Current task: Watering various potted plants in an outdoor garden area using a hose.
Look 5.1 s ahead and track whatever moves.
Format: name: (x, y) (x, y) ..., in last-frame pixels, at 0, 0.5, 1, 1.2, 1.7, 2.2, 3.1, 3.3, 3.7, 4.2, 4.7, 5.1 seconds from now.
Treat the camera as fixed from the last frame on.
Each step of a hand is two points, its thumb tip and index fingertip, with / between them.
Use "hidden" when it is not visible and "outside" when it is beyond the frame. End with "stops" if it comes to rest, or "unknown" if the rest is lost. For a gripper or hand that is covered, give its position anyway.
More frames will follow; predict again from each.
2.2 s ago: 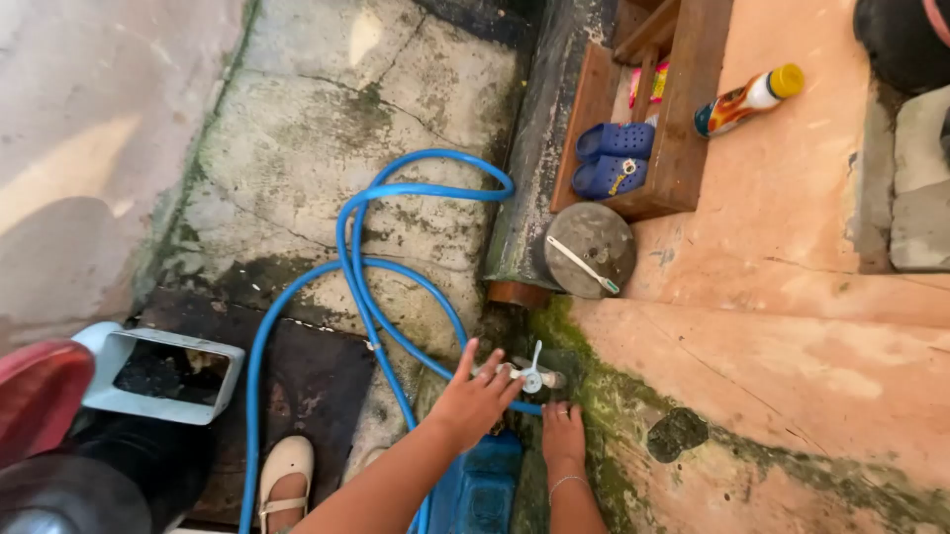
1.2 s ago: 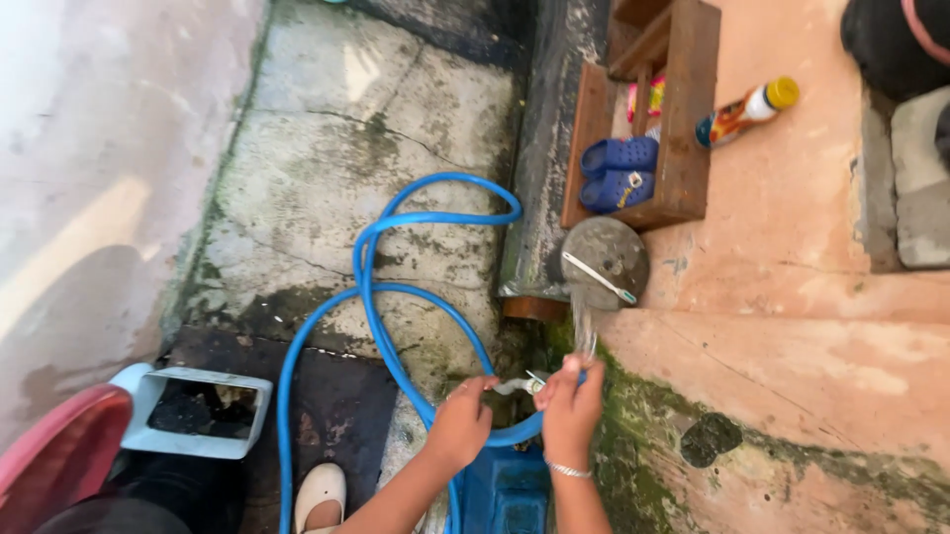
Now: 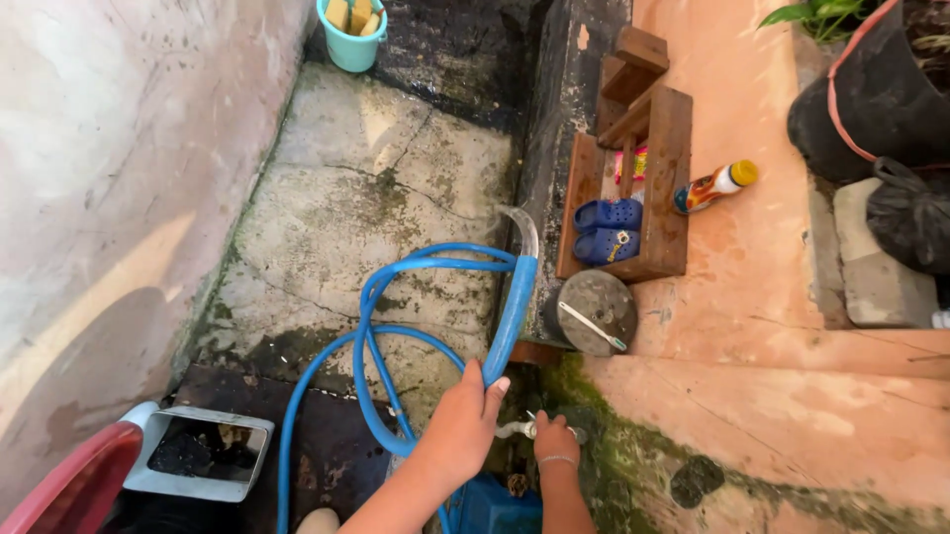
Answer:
blue garden hose: (361, 363) (356, 372) (340, 372) (344, 367) (346, 374) outside hidden outside (685, 371) hidden hidden hidden
tap lever handle: (531, 423) (544, 414) (550, 408) (548, 415) (562, 472) outside stops
left hand: (504, 379)/(487, 382) (499, 384)/(480, 380) (503, 376)/(483, 382) (499, 368)/(480, 376) (510, 383)/(489, 382) outside unknown
right hand: (545, 428)/(545, 419) (542, 413)/(552, 417) (545, 432)/(556, 425) (548, 432)/(557, 421) (574, 354)/(535, 336) outside unknown

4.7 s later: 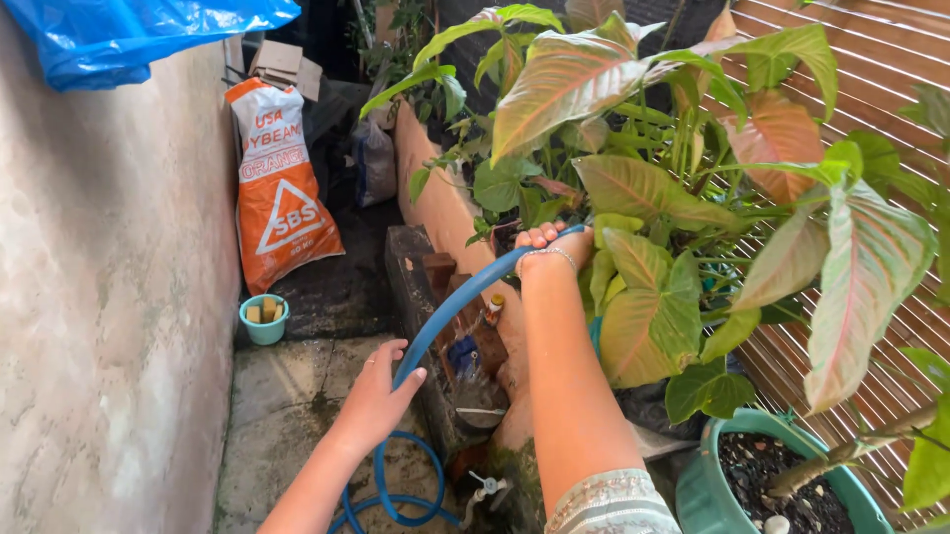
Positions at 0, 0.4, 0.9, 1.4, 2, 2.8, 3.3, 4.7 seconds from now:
blue garden hose: (442, 314) (470, 340) (399, 434) (372, 412) (367, 412) (495, 392) (477, 357) (736, 422)
left hand: (423, 369)/(402, 343) (460, 369)/(449, 368) (475, 381)/(468, 388) (441, 371)/(432, 367) (430, 371)/(423, 370) (488, 411)/(473, 419) (479, 384)/(471, 386) (687, 307)/(682, 273)
right hand: (584, 223)/(563, 228) (589, 259)/(566, 270) (489, 467)/(490, 481) (431, 485)/(437, 469) (404, 456)/(404, 453) (570, 316)/(548, 311) (528, 255)/(535, 237) outside

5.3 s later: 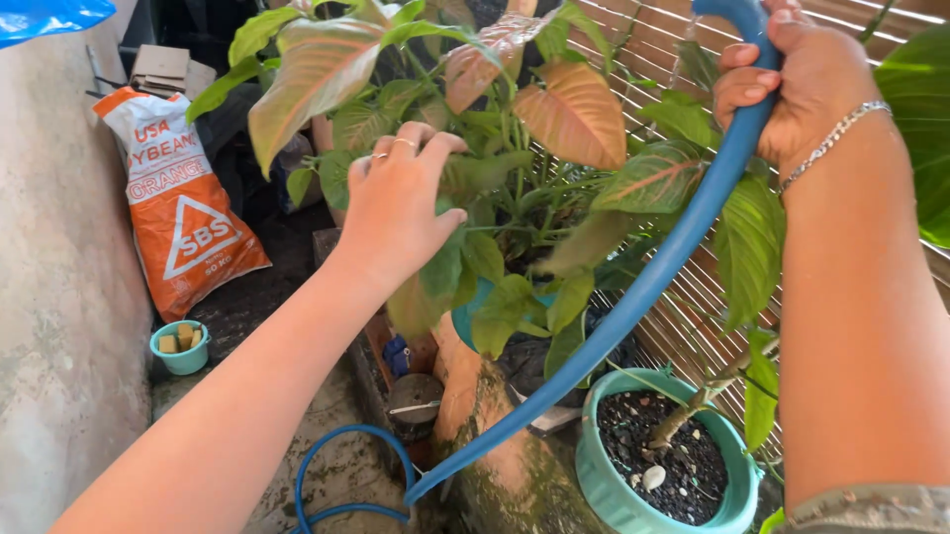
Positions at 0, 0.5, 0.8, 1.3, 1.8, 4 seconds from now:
blue garden hose: (616, 326) (654, 366) (651, 346) (688, 374) (665, 370) (676, 413)
left hand: (456, 223)/(458, 147) (598, 266)/(647, 154) (566, 176)/(579, 155) (512, 127)/(515, 82) (546, 126)/(556, 102) unknown
right hand: (782, 12)/outside (755, 42)/(735, 13) (742, 23)/outside (773, 37)/outside (735, 13)/outside (753, 143)/(738, 117)

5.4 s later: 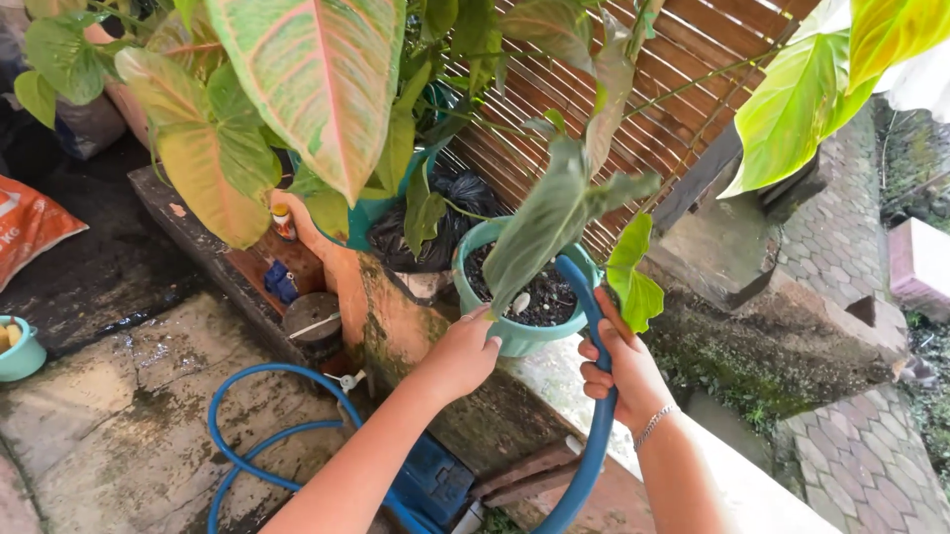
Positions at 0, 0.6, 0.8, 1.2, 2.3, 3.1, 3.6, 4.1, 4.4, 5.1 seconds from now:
blue garden hose: (594, 452) (603, 430) (636, 421) (704, 406) (775, 401) (749, 357) (776, 363) (733, 332) (709, 319) (744, 263)
left hand: (495, 340)/(494, 309) (470, 346)/(469, 304) (501, 337)/(490, 299) (611, 290)/(579, 272) (542, 204)/(505, 212) (512, 290)/(482, 244) (510, 212)/(461, 187) outside outside outside
right hand: (600, 327)/(593, 296) (592, 321)/(578, 292) (625, 314)/(610, 287) (679, 313)/(651, 284) (750, 250)/(694, 209) (757, 189)/(713, 149) (815, 127)/(753, 69) outside (716, 5)/outside outside

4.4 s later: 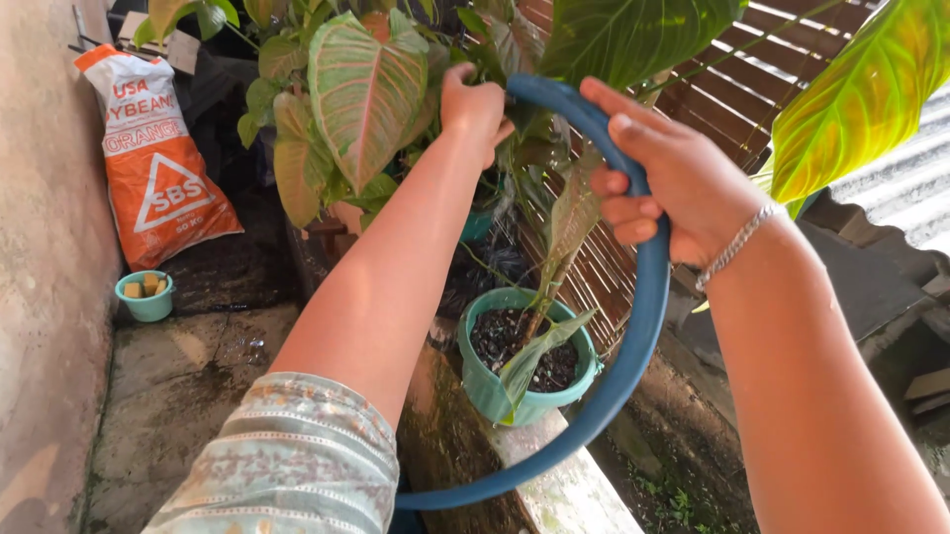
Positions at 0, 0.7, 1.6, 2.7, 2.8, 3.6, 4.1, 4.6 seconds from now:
blue garden hose: (609, 400) (652, 352) hidden outside outside (429, 479) (359, 422) (251, 384)
left hand: (491, 94)/(461, 70) (603, 66)/(558, 24) (599, 75)/(557, 47) (436, 327)/(414, 247) (427, 349)/(399, 262) (245, 394)/(241, 350) (227, 378)/(235, 351) (234, 394)/(231, 372)
right hand: (617, 116)/(584, 82) (759, 2)/(740, 18) unknown

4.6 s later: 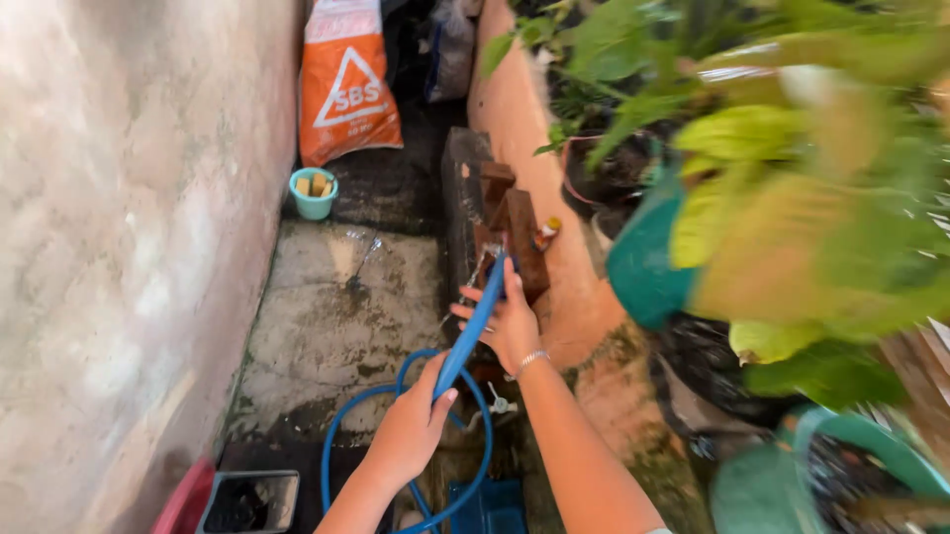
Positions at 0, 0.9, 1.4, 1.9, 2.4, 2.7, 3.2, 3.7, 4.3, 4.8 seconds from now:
blue garden hose: (457, 356) (487, 344) (476, 322) (461, 281) (515, 121) (594, 145) (512, 214) (462, 216) (451, 219) (447, 215)
tap lever handle: (497, 400) (505, 386) (507, 382) (507, 372) (507, 357) stops
left hand: (456, 382)/(450, 343) (472, 381)/(470, 357) (467, 362)/(464, 335) (453, 315)/(440, 288) (504, 128)/(507, 114) (596, 146)/(595, 131) (508, 223)/(507, 215) (445, 238)/(442, 222) (439, 238)/(435, 227) (437, 233)/(434, 224)
right hand: (517, 274)/(505, 256) (502, 384)/(505, 393) (501, 390)/(513, 393) (484, 279)/(453, 267) (586, 70)/(583, 46) (678, 103)/(682, 84) (546, 341)/(545, 344) (501, 382)/(513, 368) (514, 382)/(517, 377) (514, 381)/(519, 377)

